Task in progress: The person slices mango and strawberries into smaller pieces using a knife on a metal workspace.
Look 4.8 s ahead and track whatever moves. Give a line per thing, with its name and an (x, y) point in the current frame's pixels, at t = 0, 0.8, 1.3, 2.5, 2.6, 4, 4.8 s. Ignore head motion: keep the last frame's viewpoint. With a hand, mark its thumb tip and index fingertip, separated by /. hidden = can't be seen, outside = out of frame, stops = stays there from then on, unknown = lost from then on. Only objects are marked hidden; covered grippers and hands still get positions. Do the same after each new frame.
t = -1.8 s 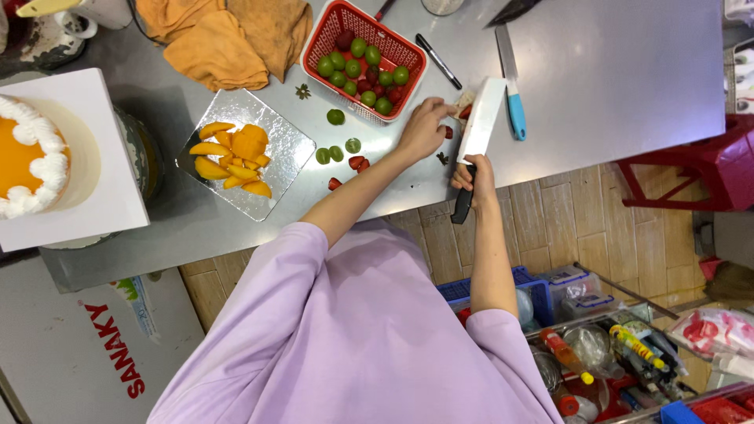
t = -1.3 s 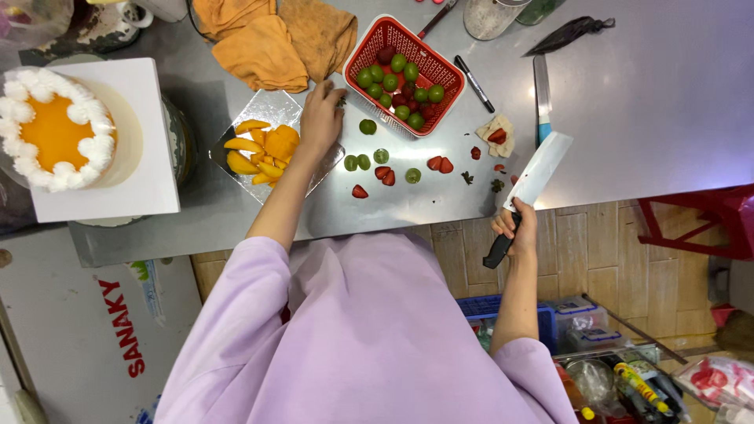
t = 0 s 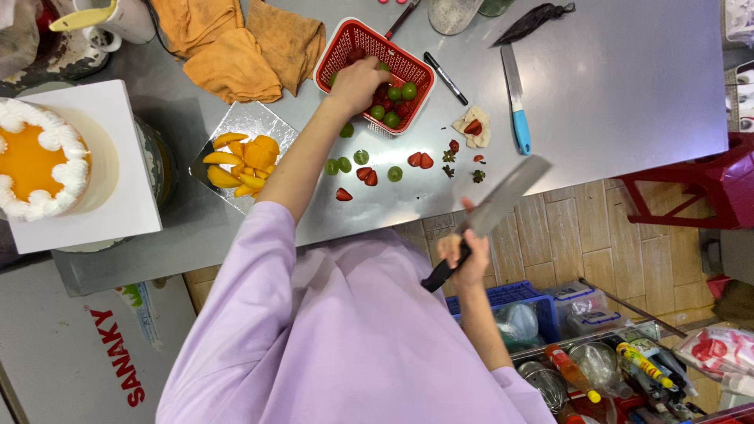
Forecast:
large black-handled knife: (489, 214) (481, 206) (503, 162) (551, 192) (542, 186) (448, 190) (446, 177)
red strawberry: hidden hidden (456, 187) (515, 203) (506, 195) (456, 159) (456, 154)
left hand: (368, 88)/(390, 80) (390, 115)/(388, 95) (450, 198)/(449, 181) (498, 211)/(519, 186) (499, 212)/(514, 185) (447, 166)/(462, 145) (439, 157)/(459, 146)
right hand: (470, 232)/(464, 199) (449, 223)/(456, 196) (462, 185)/(484, 148) (534, 210)/(536, 167) (519, 199)/(522, 164) (449, 220)/(482, 181) (448, 208)/(480, 168)

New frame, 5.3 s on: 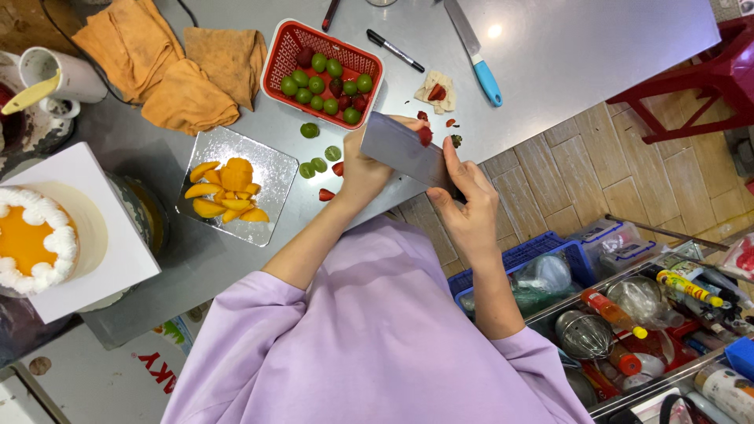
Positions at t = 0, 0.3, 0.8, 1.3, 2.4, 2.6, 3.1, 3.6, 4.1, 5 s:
large black-handled knife: (415, 157) (419, 155) (445, 101) (442, 135) (404, 219) (391, 203) (412, 188) (505, 109) (465, 106) (465, 106)
red strawberry: (424, 135) (424, 137) (416, 147) (337, 205) (374, 189) stops
pair of green grape halves: (312, 167) (312, 167) (312, 167) (312, 167) (312, 167) (312, 167) (312, 167) (312, 167) (312, 176) (180, 300)
left hand: (408, 147)/(419, 124) (405, 154)/(413, 136) (413, 156)/(412, 134) (344, 210)/(337, 196) (378, 196)/(370, 193) (378, 195)/(370, 193) (365, 202)/(357, 195) (313, 192)/(300, 179) (317, 187)/(310, 170) (188, 314)/(185, 290)
right hand: (423, 189)/(450, 139) (423, 188)/(450, 139) (458, 145)/(468, 112) (446, 165)/(449, 162) (417, 238)/(421, 234) (403, 221)/(406, 215) (424, 207)/(425, 197) (500, 143)/(531, 114) (440, 136)/(441, 118) (217, 99)/(208, 94)

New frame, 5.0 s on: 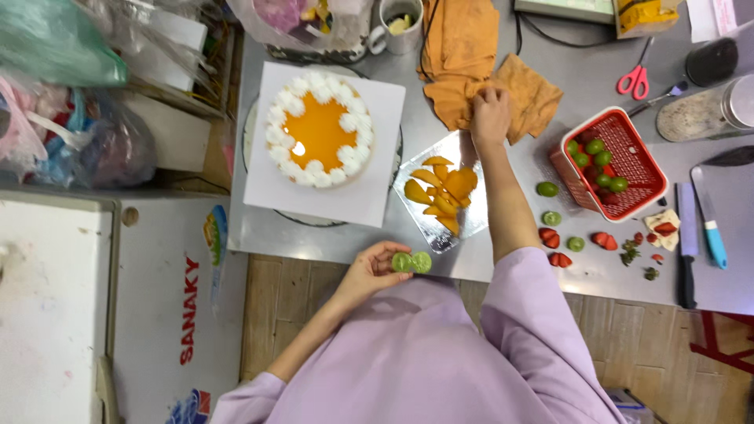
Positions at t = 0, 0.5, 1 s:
pair of green grape halves: (411, 261) (434, 213) (563, 247)
left hand: (404, 277)/(408, 253) (427, 233)/(432, 207) (466, 119)/(469, 104)
right hand: (475, 106)/(472, 98) (462, 200)/(435, 196) (595, 245)/(558, 227)

